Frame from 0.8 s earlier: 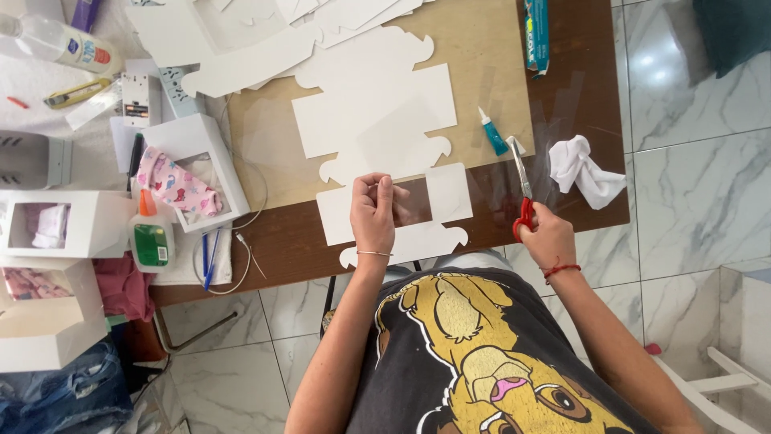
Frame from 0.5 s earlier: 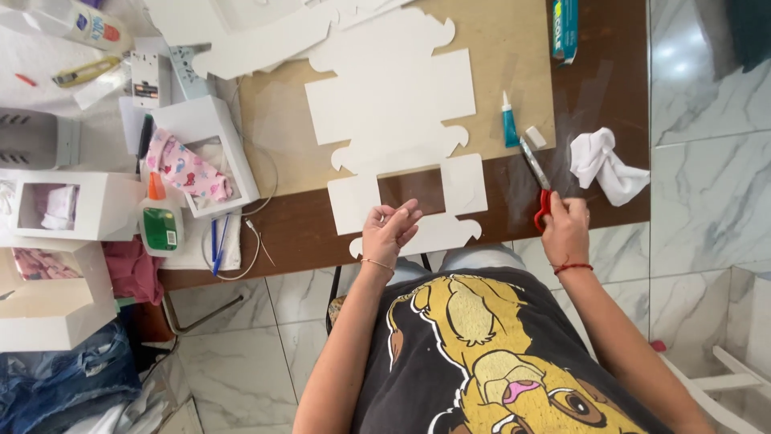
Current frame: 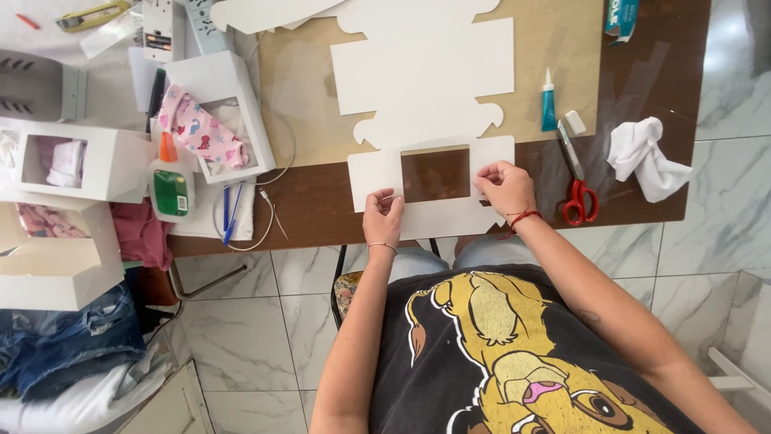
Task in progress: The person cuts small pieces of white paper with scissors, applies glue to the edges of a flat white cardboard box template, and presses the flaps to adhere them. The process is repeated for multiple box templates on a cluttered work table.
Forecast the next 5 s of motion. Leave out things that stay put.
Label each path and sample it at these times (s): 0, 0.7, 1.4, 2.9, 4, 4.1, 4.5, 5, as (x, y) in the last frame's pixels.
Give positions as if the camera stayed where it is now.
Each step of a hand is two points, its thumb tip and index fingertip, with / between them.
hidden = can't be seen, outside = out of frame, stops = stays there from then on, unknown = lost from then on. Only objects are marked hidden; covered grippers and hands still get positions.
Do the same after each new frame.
small teal glue tube: (548, 105) (548, 105) (548, 105) (548, 105) (515, 118) (493, 151) (484, 165) (481, 168)
clear plastic sheet: (434, 172) (431, 175) (430, 173) (430, 172) (382, 221) (378, 214) (358, 181) (361, 179)
left hand: (401, 198)/(390, 192) (391, 206)/(386, 191) (389, 208)/(386, 191) (416, 194)/(382, 175) (368, 201)/(357, 200) (347, 192)/(343, 193) (324, 181)/(337, 191) (328, 181)/(340, 188)
right hand: (478, 182)/(480, 176) (471, 185)/(481, 182) (472, 186)/(479, 183) (470, 185)/(475, 183) (517, 131)/(518, 116) (494, 158)/(491, 145) (476, 165)/(474, 163) (475, 167)/(476, 164)

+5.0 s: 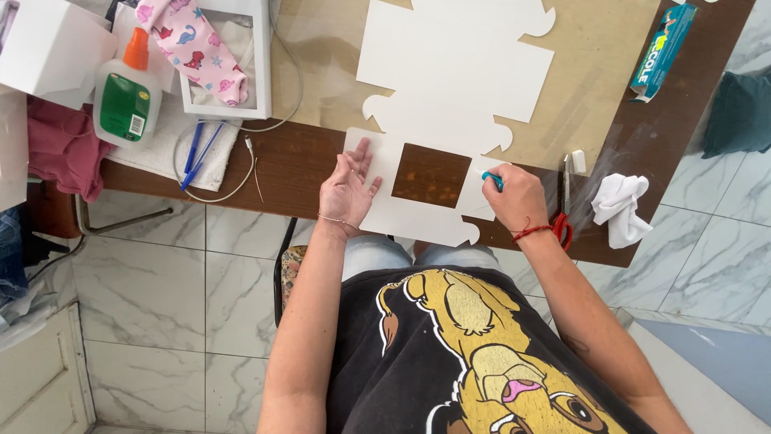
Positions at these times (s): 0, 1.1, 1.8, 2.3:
small teal glue tube: (493, 181) (485, 191) (420, 211) (409, 208)
right hand: (490, 179)/(490, 176) (482, 192)/(480, 187) (417, 212)/(416, 207) (407, 209)/(410, 205)

